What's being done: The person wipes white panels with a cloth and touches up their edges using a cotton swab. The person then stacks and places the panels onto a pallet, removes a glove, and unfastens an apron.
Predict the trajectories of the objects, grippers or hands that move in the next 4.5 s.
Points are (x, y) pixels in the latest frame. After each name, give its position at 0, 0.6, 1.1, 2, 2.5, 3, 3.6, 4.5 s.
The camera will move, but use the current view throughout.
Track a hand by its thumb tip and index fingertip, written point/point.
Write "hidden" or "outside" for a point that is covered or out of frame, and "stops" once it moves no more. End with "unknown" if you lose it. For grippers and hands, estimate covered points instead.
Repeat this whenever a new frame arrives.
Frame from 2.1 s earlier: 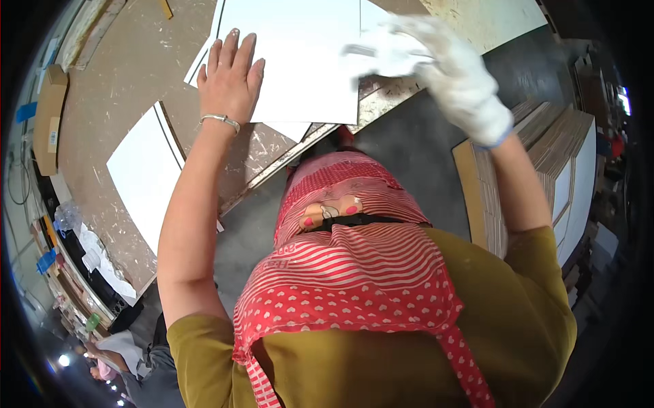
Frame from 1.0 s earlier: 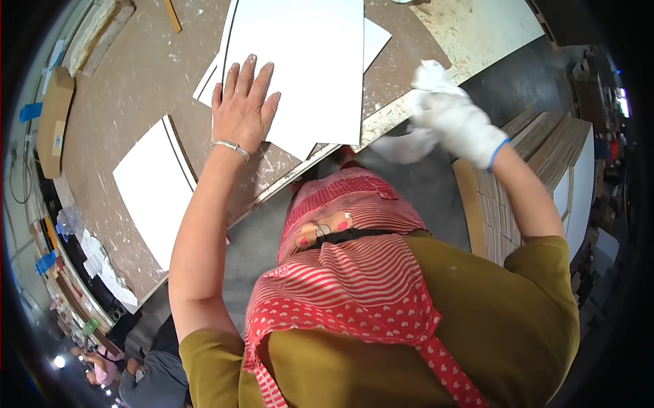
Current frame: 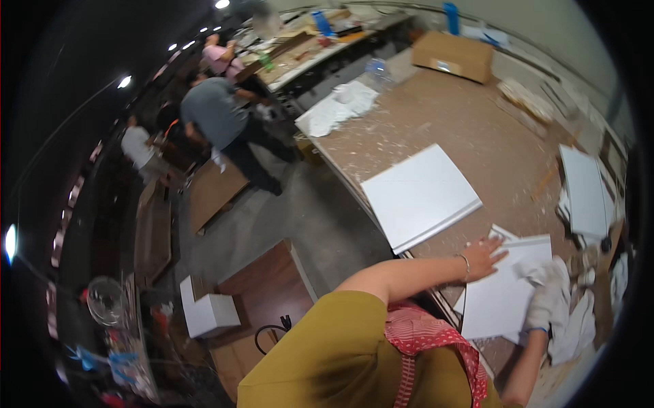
white wiping cloth: (540, 275) (507, 259) (541, 253) hidden hidden (509, 304) (556, 294) (559, 297)
left hand: (493, 275)/(504, 253) (482, 258)/(484, 239) (491, 260)/(489, 239) (494, 226)/(490, 226) (501, 251)/(493, 238) (484, 249)/(473, 239) (487, 234)/(478, 233) (488, 237)/(481, 241)
right hand: (541, 287)/(545, 272) (496, 286)/(492, 263) (542, 274)/(546, 249) (552, 277)/(554, 260) (531, 237)/(530, 219) (492, 317)/(496, 309) (546, 306)/(557, 294) (540, 322)/(555, 312)

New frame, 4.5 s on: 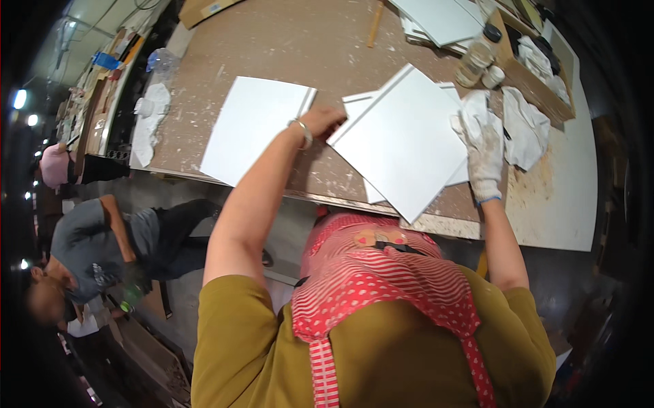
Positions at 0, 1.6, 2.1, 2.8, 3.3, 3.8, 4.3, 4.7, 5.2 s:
white wiping cloth: (474, 110) (241, 80) (241, 154) (237, 146) (284, 137) (279, 141) (276, 144) (273, 146) (277, 155)
left hand: (346, 117)/(343, 125) (241, 129)/(233, 108) (225, 125)/(220, 115) (232, 122)/(228, 117) (237, 122)/(234, 118) (238, 124)/(235, 119) (234, 125)/(229, 118) (234, 126)/(228, 118) (234, 122)/(234, 115)
right hand: (474, 144)/(482, 125) (254, 73)/(248, 66) (253, 134)/(244, 124) (246, 138)/(235, 131) (291, 113)/(285, 91) (289, 130)/(276, 108) (289, 132)/(274, 108) (286, 130)/(270, 108) (274, 114)/(268, 103)

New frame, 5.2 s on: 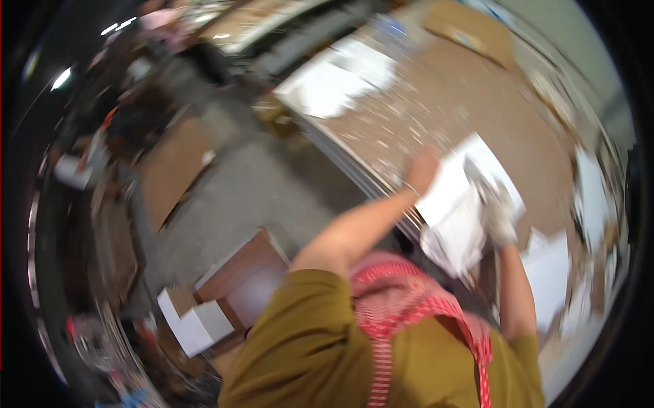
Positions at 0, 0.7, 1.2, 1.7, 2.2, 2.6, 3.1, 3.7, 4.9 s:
white wiping cloth: (462, 226) (558, 256) (505, 212) (486, 291) (470, 298) (440, 280) (429, 272) (449, 269) (494, 213)
white grooved panel: (470, 186) (470, 186) (470, 186) (470, 186) (470, 186) (468, 200) (452, 199) (459, 187) (422, 162)
left hand: (435, 162)/(434, 154) (428, 257)/(453, 227) (426, 249)/(452, 227) (423, 248)/(451, 227) (455, 247)/(475, 243) (446, 267)/(464, 253) (471, 185)/(481, 172) (462, 165)/(465, 147) (403, 108)/(403, 120)
right hand: (485, 196)/(484, 182) (585, 272)/(579, 268) (496, 228)/(496, 217) (483, 323)/(484, 308) (455, 304)/(453, 301) (432, 290)/(430, 280) (433, 279)/(425, 272) (461, 271)/(457, 256) (478, 230)/(480, 218)

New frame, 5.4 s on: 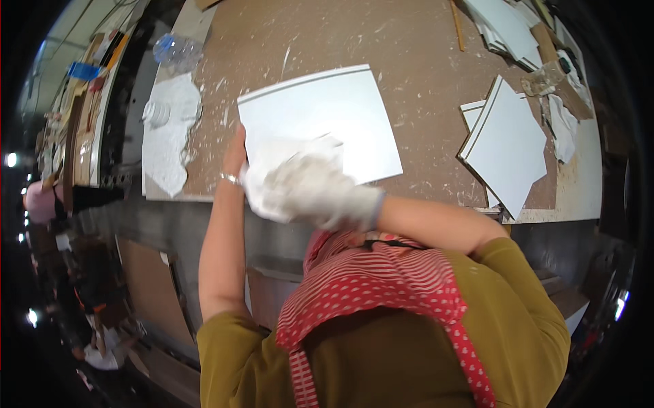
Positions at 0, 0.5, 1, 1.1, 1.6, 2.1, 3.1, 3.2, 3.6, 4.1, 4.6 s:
white wiping cloth: (281, 173) (415, 63) (415, 64) (418, 62) (431, 74) (428, 79) (468, 86) (464, 79) (457, 57) (440, 66) (441, 66)
white grooved panel: (321, 128) (326, 134) (326, 142) (323, 137) (320, 140) (326, 134) (354, 97) (357, 106) (366, 61) (351, 45) (347, 49)
left hand: (244, 120)/(266, 119) (251, 140)/(258, 128) (244, 155)/(246, 136) (242, 152)/(242, 134) (251, 118)/(256, 115) (248, 91)/(260, 97) (256, 74)/(267, 65) (262, 74)/(269, 64) (277, 70)/(292, 72) (270, 59)/(300, 65) (262, 59)/(299, 72)
right hand: (294, 205)/(278, 198) (416, 73)/(418, 64) (420, 82)/(416, 68) (422, 81)/(419, 65) (429, 84)/(434, 70) (422, 86)/(430, 75) (481, 70)/(468, 59) (477, 70)/(461, 61) (470, 30)/(453, 26) (440, 49)/(429, 33) (433, 54)/(421, 38)

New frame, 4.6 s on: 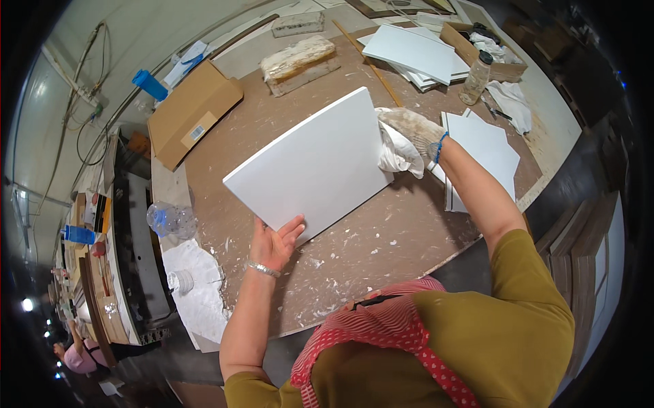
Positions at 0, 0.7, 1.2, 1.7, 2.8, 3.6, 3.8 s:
white wiping cloth: (396, 146) (406, 156) (411, 155) (383, 171) (421, 222) (383, 233) (382, 234)
white grooved panel: (315, 165) (332, 191) (329, 191) (319, 220) (340, 248) (319, 250) (318, 250)
left hand: (254, 211)/(289, 208) (279, 235)/(309, 243) (277, 237)/(312, 249) (248, 229)/(230, 212) (283, 270)/(280, 252) (250, 266)/(241, 258) (299, 199)/(296, 197)
right hand: (386, 139)/(370, 130) (390, 140)/(374, 135) (398, 143)/(382, 134) (389, 170)/(372, 152) (401, 193)/(389, 191) (376, 229)/(377, 212) (373, 231)/(376, 217)

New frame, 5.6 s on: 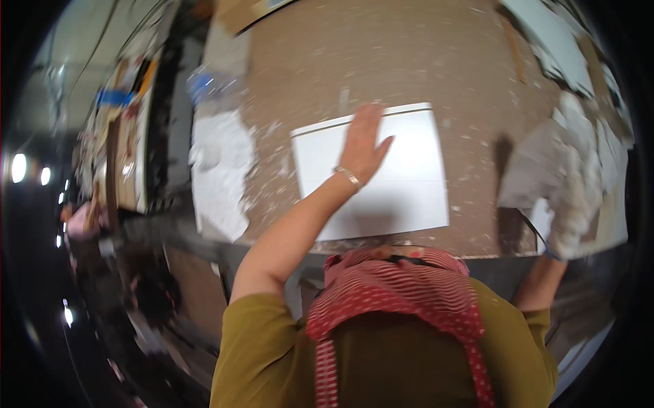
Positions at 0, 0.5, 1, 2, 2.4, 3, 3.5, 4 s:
white wiping cloth: (542, 163) (455, 195) (461, 194) (471, 194) (471, 195) (475, 193) (450, 103) (449, 101)
cotton swab: hidden (201, 193) (250, 168) (414, 105) (415, 102) (403, 100) (377, 170) (282, 134)
left hand: (389, 139)/(380, 107) (208, 185)/(208, 188) (203, 191)/(205, 195) (409, 92)/(405, 93) (406, 90)/(405, 92) (384, 90)/(384, 92) (367, 155)/(366, 159) (276, 128)/(276, 130)
right hand: (564, 160)/(570, 129) (425, 214)/(426, 198) (419, 208)/(415, 193) (418, 221)/(419, 205) (418, 217)/(419, 204) (426, 213)/(412, 187) (439, 98)/(436, 94) (456, 111)/(462, 100)

